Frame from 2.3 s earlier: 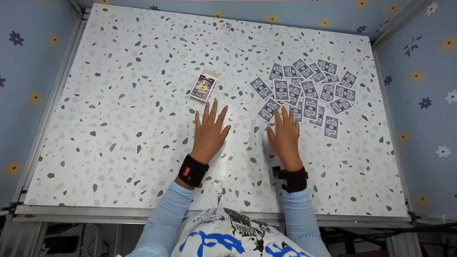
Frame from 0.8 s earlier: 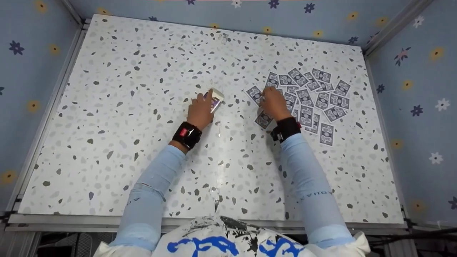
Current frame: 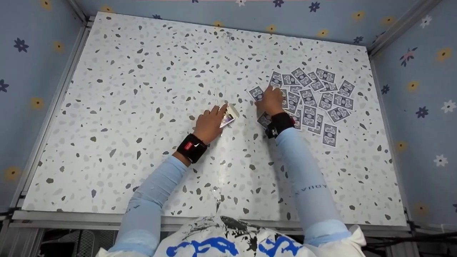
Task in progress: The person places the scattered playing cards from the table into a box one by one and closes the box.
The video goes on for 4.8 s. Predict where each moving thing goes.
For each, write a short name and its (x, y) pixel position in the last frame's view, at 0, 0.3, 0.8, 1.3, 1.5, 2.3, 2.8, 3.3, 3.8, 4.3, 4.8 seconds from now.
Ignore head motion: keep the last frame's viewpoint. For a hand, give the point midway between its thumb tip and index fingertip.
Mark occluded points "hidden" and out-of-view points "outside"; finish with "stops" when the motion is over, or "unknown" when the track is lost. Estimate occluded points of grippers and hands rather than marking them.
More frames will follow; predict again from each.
purple playing card box: (226, 117) (225, 118) (224, 118) (230, 128) (232, 136) (235, 142) stops
blue-backed playing card: (258, 95) (257, 94) (260, 89) (258, 112) (257, 122) (257, 138) (251, 139) (246, 142) hidden hidden hidden
left hand: (218, 113) (217, 114) (217, 114) (223, 124) (226, 130) (232, 137) (233, 140) (234, 140) (233, 140) stops
right hand: (257, 93) (255, 94) (260, 85) (260, 103) (258, 113) (256, 127) (256, 126) (248, 130) (242, 131) (256, 116) (253, 114)

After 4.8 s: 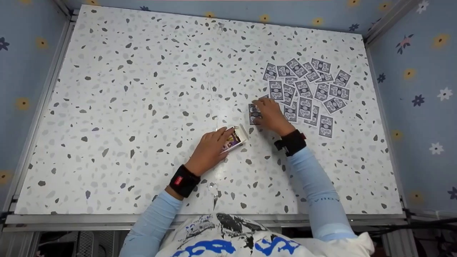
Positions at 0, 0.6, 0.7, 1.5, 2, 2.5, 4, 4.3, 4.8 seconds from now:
blue-backed playing card: (256, 114) (256, 118) (255, 119) (256, 124) (259, 118) (251, 129) (241, 138) hidden hidden
right hand: (248, 108) (248, 109) (248, 109) (255, 110) (263, 109) (255, 118) (241, 128) (241, 128) (263, 122)

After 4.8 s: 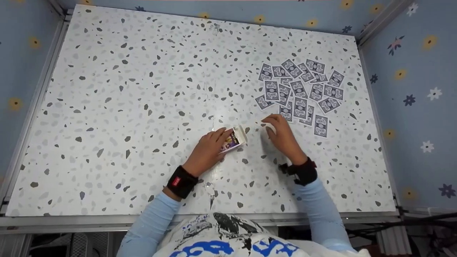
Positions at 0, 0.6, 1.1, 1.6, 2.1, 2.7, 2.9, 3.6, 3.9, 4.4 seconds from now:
blue-backed playing card: (321, 126) (320, 125) (320, 126) (320, 131) (319, 139) (307, 142) (294, 141) (259, 128) (254, 131) (252, 133)
right hand: (259, 122) (313, 116) (313, 120) (313, 124) (316, 133) (312, 132) (302, 131) (267, 119) (261, 121) (259, 122)

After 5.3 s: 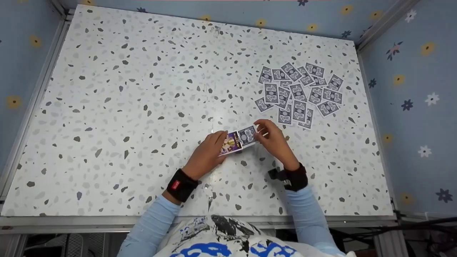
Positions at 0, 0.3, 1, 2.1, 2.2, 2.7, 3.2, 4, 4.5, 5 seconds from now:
blue-backed playing card: (299, 111) (299, 111) (299, 111) (299, 111) (299, 111) (299, 112) (302, 115) (277, 128) (256, 134) (253, 136)
right hand: (249, 126) (249, 127) (239, 134) (291, 105) (291, 105) (292, 105) (300, 104) (284, 120) (262, 125) (256, 125)

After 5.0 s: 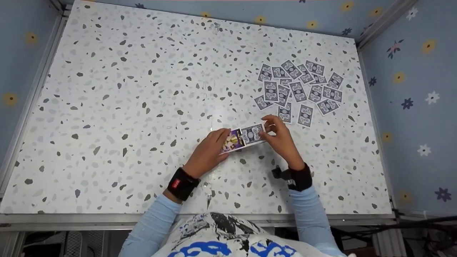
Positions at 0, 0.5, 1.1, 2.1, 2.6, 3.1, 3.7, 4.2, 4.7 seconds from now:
blue-backed playing card: (252, 134) (241, 138) hidden hidden hidden hidden hidden hidden hidden
blue-backed playing card: (305, 116) (305, 116) (305, 116) (304, 114) (304, 121) (305, 122) (305, 123) (284, 122) (257, 128)
right hand: (255, 123) (244, 126) (244, 123) (297, 106) (299, 110) (303, 112) (303, 109) (284, 112) (259, 118)

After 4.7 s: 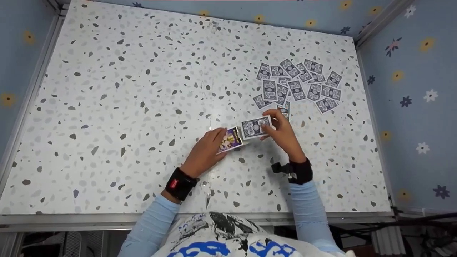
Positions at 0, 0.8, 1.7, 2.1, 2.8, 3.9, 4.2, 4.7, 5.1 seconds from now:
blue-backed playing card: (256, 127) (245, 133) hidden hidden hidden hidden hidden hidden hidden
blue-backed playing card: (326, 104) (326, 104) (326, 104) (326, 104) (326, 104) (326, 104) (326, 105) (322, 111) (320, 118)
right hand: (257, 117) (247, 120) (240, 125) (241, 127) (270, 113) (324, 98) (323, 102) (318, 107) (315, 113)

